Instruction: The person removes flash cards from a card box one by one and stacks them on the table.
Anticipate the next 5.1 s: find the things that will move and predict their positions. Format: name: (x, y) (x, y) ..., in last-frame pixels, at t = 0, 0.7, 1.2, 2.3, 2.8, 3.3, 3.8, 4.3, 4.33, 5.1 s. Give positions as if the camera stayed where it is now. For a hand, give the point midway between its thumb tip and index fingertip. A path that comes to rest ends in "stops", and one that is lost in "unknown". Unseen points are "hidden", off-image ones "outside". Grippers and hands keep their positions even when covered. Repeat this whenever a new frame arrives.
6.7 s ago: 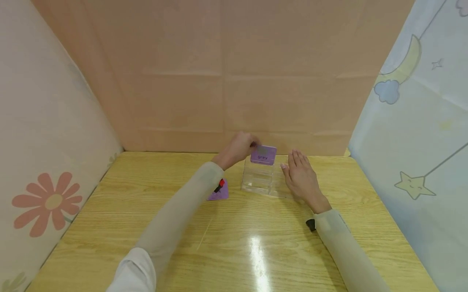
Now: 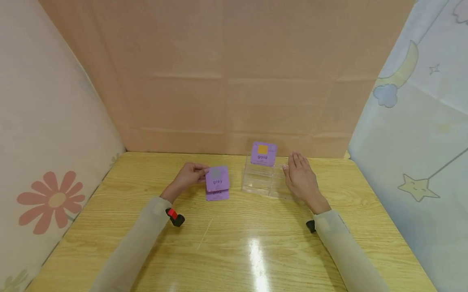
purple flash card labeled grey: (216, 178) (217, 185) (217, 188) stops

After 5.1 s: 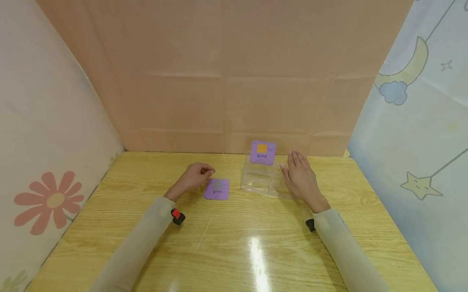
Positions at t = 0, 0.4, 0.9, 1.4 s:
left hand: (216, 173) (219, 170) (224, 165) (228, 161)

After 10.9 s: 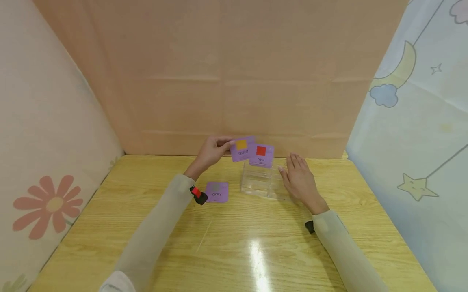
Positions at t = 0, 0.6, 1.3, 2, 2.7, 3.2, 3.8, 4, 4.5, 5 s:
purple flash card labeled gold: (244, 148) (232, 158) (222, 171) (218, 182) (217, 187) stops
left hand: (240, 142) (227, 150) (216, 164) (212, 174) (212, 179) (212, 181) stops

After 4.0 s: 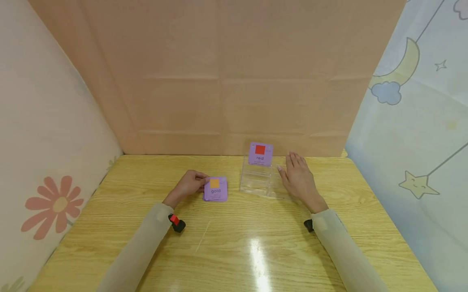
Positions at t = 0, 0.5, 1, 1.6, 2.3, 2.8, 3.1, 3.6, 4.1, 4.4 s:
left hand: (211, 181) (212, 181) (212, 182) (212, 183) (210, 181) (212, 178) (215, 176) (222, 170) (230, 163) (234, 158)

